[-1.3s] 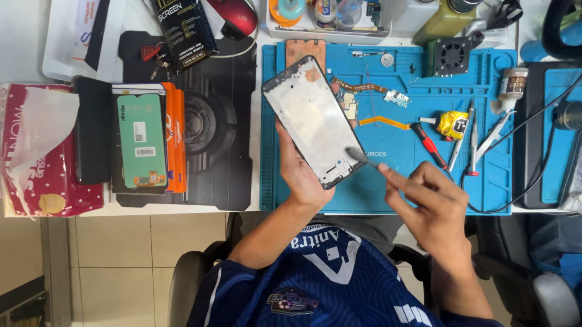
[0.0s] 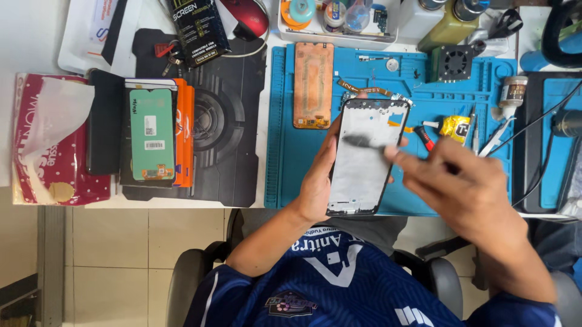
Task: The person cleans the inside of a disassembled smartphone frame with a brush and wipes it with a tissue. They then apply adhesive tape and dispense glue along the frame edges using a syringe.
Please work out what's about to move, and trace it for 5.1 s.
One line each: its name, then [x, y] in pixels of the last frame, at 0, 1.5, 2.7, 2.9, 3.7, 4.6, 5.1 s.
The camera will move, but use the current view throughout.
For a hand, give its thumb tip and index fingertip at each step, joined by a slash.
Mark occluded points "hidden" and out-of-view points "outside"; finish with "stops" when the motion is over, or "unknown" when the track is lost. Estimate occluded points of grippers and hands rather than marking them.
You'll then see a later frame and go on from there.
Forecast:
smartphone frame with silver plate: [367, 157] [377, 181] [377, 181] [379, 182] [367, 165] [363, 157] [371, 163]
black and red brush: [406, 157] [418, 154] [431, 129] [416, 139] [391, 177] [421, 148] [402, 160]
left hand: [328, 136]/[361, 102] [348, 158]/[382, 128] [345, 161]/[383, 128] [348, 155]/[388, 132] [334, 148]/[366, 120] [329, 146]/[357, 118] [335, 146]/[372, 116]
right hand: [406, 174]/[396, 148] [432, 169]/[403, 156] [438, 141]/[420, 124] [432, 147]/[407, 138] [396, 189]/[376, 160] [427, 167]/[422, 147] [412, 176]/[399, 151]

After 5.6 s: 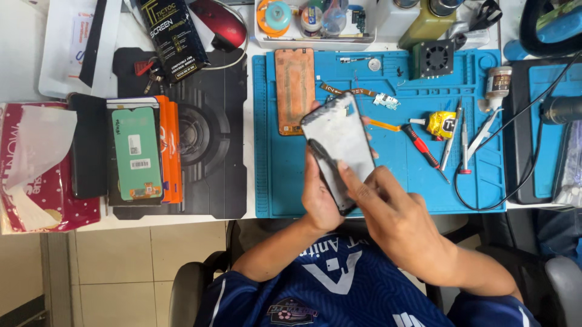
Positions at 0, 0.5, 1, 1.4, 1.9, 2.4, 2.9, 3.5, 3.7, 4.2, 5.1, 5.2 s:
smartphone frame with silver plate: [341, 151] [319, 138] [311, 141] [325, 153] [330, 158] [331, 154] [312, 121] [279, 108] [281, 110] [292, 113] [343, 148] [322, 136]
black and red brush: [344, 179] [338, 197] [347, 188] [366, 152] [392, 127] [399, 131] [385, 168] [376, 161] [362, 187] [353, 198] [354, 140] [342, 181]
left hand: [301, 151]/[320, 104] [280, 138]/[315, 102] [272, 150]/[281, 100] [285, 161]/[303, 109] [289, 161]/[314, 105] [291, 156]/[316, 100] [272, 121]/[292, 80] [238, 128]/[260, 83] [239, 131]/[263, 83] [257, 135]/[295, 99] [298, 142]/[322, 93] [281, 130]/[309, 89]
right hand: [365, 204]/[346, 167] [359, 217]/[337, 182] [367, 207]/[337, 178] [387, 168]/[362, 146] [406, 140]/[381, 126] [409, 149]/[395, 127] [389, 182]/[377, 161] [374, 173]/[370, 152] [361, 192]/[351, 172] [351, 202]/[344, 182] [366, 166]/[347, 140] [359, 197]/[330, 165]

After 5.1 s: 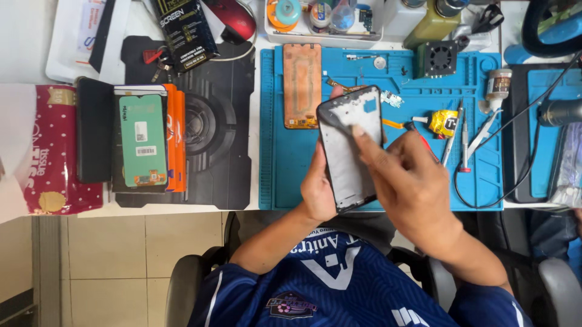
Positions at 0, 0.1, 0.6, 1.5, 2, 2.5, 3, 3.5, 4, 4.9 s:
smartphone frame with silver plate: [353, 150] [333, 136] [352, 154] [353, 158] [354, 160] [351, 161] [357, 160] [328, 141] [315, 125] [301, 130]
black and red brush: [364, 142] [349, 182] [350, 158] [369, 152] [376, 150] [394, 151] [410, 144] [400, 183] [388, 193] [426, 167]
left hand: [309, 141]/[333, 95] [293, 129]/[322, 90] [312, 142]/[338, 101] [314, 148]/[334, 91] [314, 152]/[334, 95] [311, 155]/[326, 97] [318, 154]/[332, 101] [288, 134]/[294, 82] [273, 123]/[315, 97] [254, 147]/[288, 91]
right hand: [374, 169]/[358, 142] [365, 198]/[340, 165] [358, 168]/[345, 142] [372, 161]/[361, 136] [381, 164]/[369, 138] [397, 164]/[389, 142] [406, 157]/[402, 133] [397, 197]/[388, 174] [391, 208]/[372, 184] [421, 180]/[430, 156]

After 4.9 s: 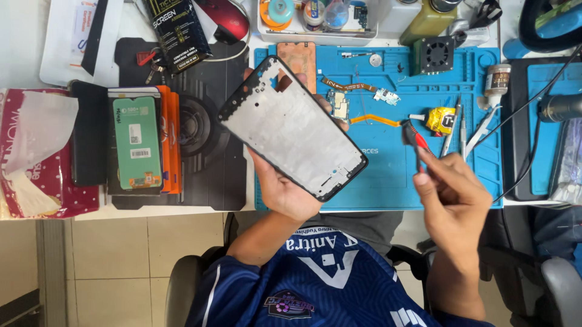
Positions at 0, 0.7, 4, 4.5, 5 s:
smartphone frame with silver plate: [293, 128] [361, 177] [356, 175] stops
black and red brush: [419, 163] [414, 158] [404, 154] stops
roll of white tape: hidden hidden hidden [429, 150] [364, 148]
left hand: [245, 146]/[280, 89] [359, 218]/[321, 126] [339, 176]/[357, 132] [373, 222]/[386, 146] [372, 197]/[359, 107]
right hand: [418, 177]/[426, 152] [396, 172]/[393, 164] unknown

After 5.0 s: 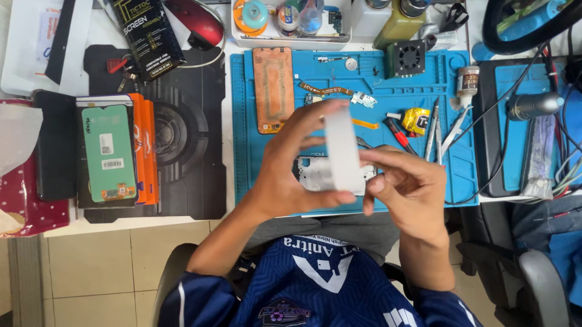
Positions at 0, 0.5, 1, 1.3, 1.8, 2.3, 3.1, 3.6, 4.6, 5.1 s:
roll of white tape: [342, 152] [349, 169] [355, 179] [356, 179] [355, 180] [352, 177] [347, 186] [329, 172] [280, 165] [274, 165]
left hand: [352, 201]/[333, 111] [339, 175]/[342, 140] [338, 189]/[348, 176] [337, 190]/[350, 176] [337, 190]/[341, 179] [331, 188]/[345, 174] [334, 187]/[335, 179] [330, 164]/[325, 161] [286, 173]/[276, 147] [280, 170]/[269, 142]
right hand: [367, 183]/[362, 154] [373, 183]/[368, 169] [386, 178]/[370, 168] [387, 174]/[371, 165] [387, 170]/[370, 163] [382, 167]/[366, 161] [375, 172]/[356, 157] [372, 164]/[371, 136] [414, 137]/[416, 121] unknown

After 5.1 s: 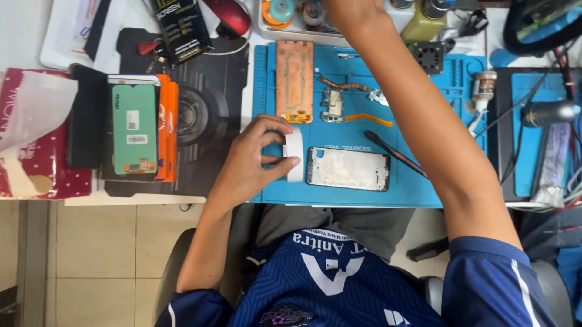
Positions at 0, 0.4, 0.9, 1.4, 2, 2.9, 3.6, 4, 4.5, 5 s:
roll of white tape: [293, 155] [292, 156] [296, 155] [301, 161] stops
black-handled scissors: hidden hidden [414, 105] [353, 194] [341, 202] [339, 199] [339, 198] [340, 198] [342, 198] [352, 191]
left hand: [298, 161]/[289, 133] [297, 170]/[289, 141] [300, 165]/[305, 135] [307, 177]/[320, 143] [310, 179]/[322, 143] [310, 177]/[321, 141] [312, 175]/[322, 141] [312, 177]/[321, 141] [311, 175]/[321, 144] [311, 175]/[319, 150]

